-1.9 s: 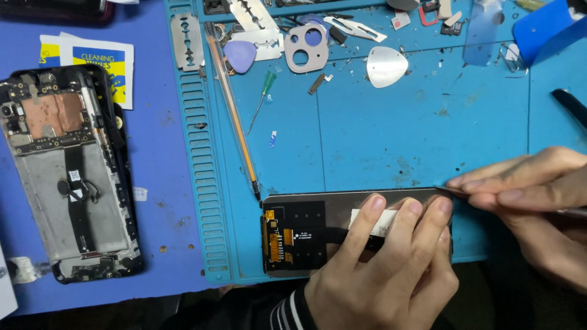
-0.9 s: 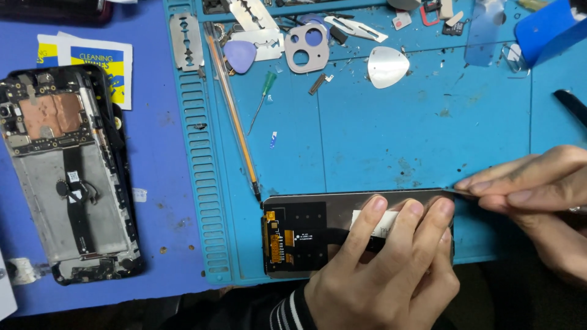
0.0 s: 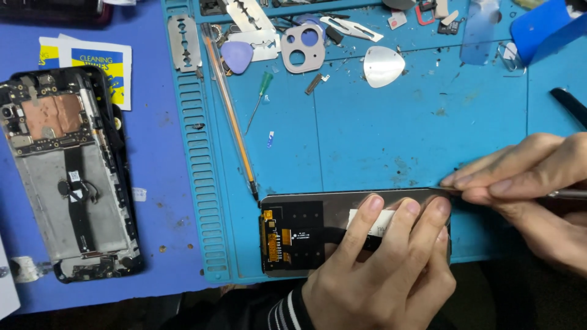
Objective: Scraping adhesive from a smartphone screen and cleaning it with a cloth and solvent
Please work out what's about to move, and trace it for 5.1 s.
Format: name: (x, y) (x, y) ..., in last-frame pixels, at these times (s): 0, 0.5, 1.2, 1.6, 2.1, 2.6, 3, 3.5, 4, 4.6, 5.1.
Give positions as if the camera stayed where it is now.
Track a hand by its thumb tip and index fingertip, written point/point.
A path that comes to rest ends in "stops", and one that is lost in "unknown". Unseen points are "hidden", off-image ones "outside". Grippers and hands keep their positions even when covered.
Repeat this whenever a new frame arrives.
metal craft knife: (521, 192) (518, 193) (519, 205) (527, 204) (524, 205) (530, 191) (527, 189) (525, 194) (522, 193) (549, 196) (536, 198)
right hand: (480, 191)/(480, 202) (481, 195)/(477, 201) (479, 198)/(463, 206) (500, 200)/(488, 211) (488, 199)/(479, 210) (484, 193)/(470, 188) (473, 183)/(472, 198) (479, 188)/(514, 196) (463, 188)/(516, 190) (554, 199)/(521, 188) (481, 194)/(467, 187)

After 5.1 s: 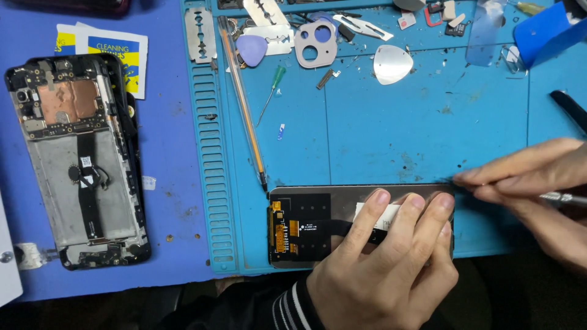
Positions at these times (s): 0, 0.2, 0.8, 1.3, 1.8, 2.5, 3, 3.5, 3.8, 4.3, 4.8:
smartphone screen panel with flex cable: (360, 225) (360, 226) (362, 226) (361, 225) (359, 228) (361, 226) (361, 227) (364, 225) (367, 224) (371, 226) (397, 234)
metal craft knife: (532, 193) (521, 206) (525, 203) (508, 208) (523, 196) (509, 187) (529, 184) (479, 197) (464, 194) (478, 186) (530, 196)
left hand: (456, 228)/(439, 238) (453, 230)/(440, 238) (453, 230)/(438, 243) (442, 239)/(438, 234) (449, 235)/(434, 242) (443, 248)/(441, 233) (439, 250)/(445, 229) (432, 263)/(444, 229) (434, 263)/(447, 232) (433, 268)/(452, 228) (485, 273)/(479, 260)
right hand: (479, 189)/(465, 183) (480, 195)/(464, 190) (506, 199)/(483, 200) (481, 214)/(474, 216) (482, 201)/(502, 202) (446, 200)/(472, 201) (472, 189)/(472, 188) (418, 198)/(420, 202) (407, 193)/(412, 207) (426, 201)/(445, 202) (492, 211)/(470, 194)

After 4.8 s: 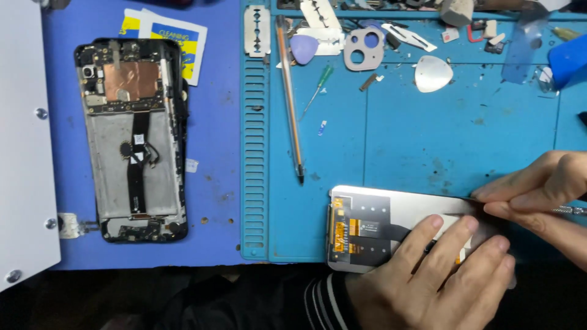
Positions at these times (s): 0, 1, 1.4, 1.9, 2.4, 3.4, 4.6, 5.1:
smartphone screen panel with flex cable: (421, 237) (436, 233) (430, 235) (436, 233) (434, 230) (433, 236) stops
metal craft knife: (546, 208) (551, 204) (518, 209) (547, 207) (520, 200) (504, 223) (559, 220) (543, 211)
left hand: (510, 278)/(505, 265) (475, 273)/(489, 249) (464, 283)/(485, 247) (471, 279)/(490, 248) (463, 292)/(488, 249) (463, 283)/(474, 259) (467, 280)/(488, 251) (463, 290)/(489, 253)
right hand: (507, 221)/(485, 203) (490, 208)/(490, 209) (449, 213)/(473, 222) (489, 211)/(478, 202) (455, 206)/(485, 217) (440, 220)/(463, 231) (501, 213)/(496, 215) (472, 208)/(496, 223)

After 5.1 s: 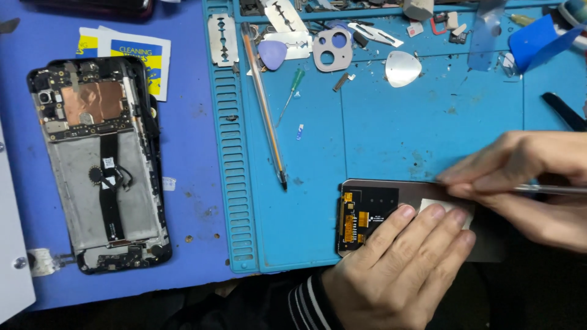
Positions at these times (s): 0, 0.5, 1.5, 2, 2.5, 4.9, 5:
smartphone screen panel with flex cable: (422, 222) (420, 221) (414, 225) (424, 225) (454, 238) outside hidden
metal craft knife: (521, 188) (510, 183) (451, 188) (563, 188) (565, 178) outside outside
left hand: (451, 272)/(474, 233) (452, 277)/(473, 234) (441, 270)/(455, 246) (448, 283)/(470, 238) (492, 300)/(505, 269) unknown
right hand: (455, 192)/(478, 204) (441, 187)/(469, 198) (377, 183)/(410, 199) (498, 188)/(487, 180) (558, 156)/(563, 148) unknown

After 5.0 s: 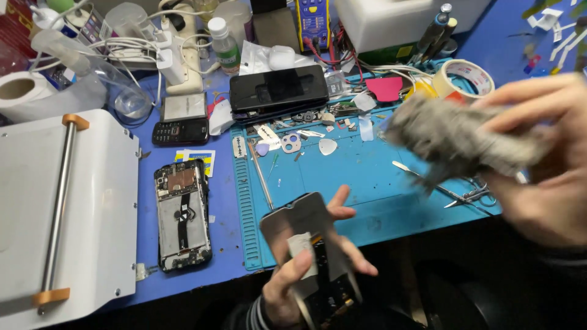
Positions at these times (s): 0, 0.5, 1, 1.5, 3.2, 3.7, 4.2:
smartphone screen panel with flex cable: (310, 259) (305, 307) (253, 313) (259, 298) (267, 266) (271, 267) (288, 247)
ragged gray cloth: (463, 139) (349, 277) (357, 197) (454, 263) (418, 284) (413, 217) (407, 154)
left hand: (308, 250)/(334, 212) (313, 306)/(348, 263) (252, 305)/(297, 273) (251, 291)/(292, 260) (238, 238)/(297, 194) (245, 227)/(315, 199) (252, 226)/(332, 196)
right hand: (480, 140)/(493, 123) (371, 307)/(379, 256) (369, 196)/(345, 179) (483, 259)/(463, 247) (470, 296)/(455, 295) unknown

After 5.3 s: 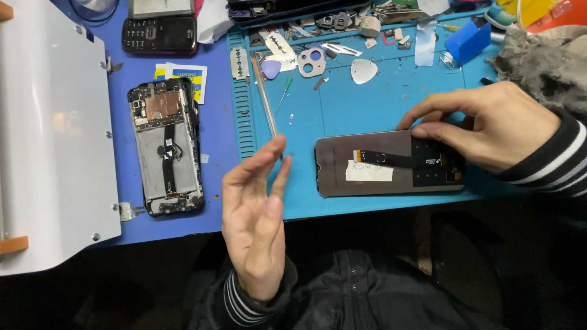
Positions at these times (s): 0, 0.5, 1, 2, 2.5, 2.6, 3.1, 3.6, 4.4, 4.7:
smartphone screen panel with flex cable: (389, 163) (378, 149) stops
ragged gray cloth: (545, 66) (545, 66) (451, 141) outside outside outside outside outside outside hidden
left hand: (276, 200)/(263, 162) (296, 196)/(285, 164) (297, 191)/(286, 161) (198, 306)/(187, 234) (205, 264)/(186, 255) (206, 255)/(185, 249) (218, 236)/(236, 214) (274, 328)/(278, 309) outside outside/(195, 237)
right hand: (418, 124)/(406, 121) (551, 113)/outside unknown

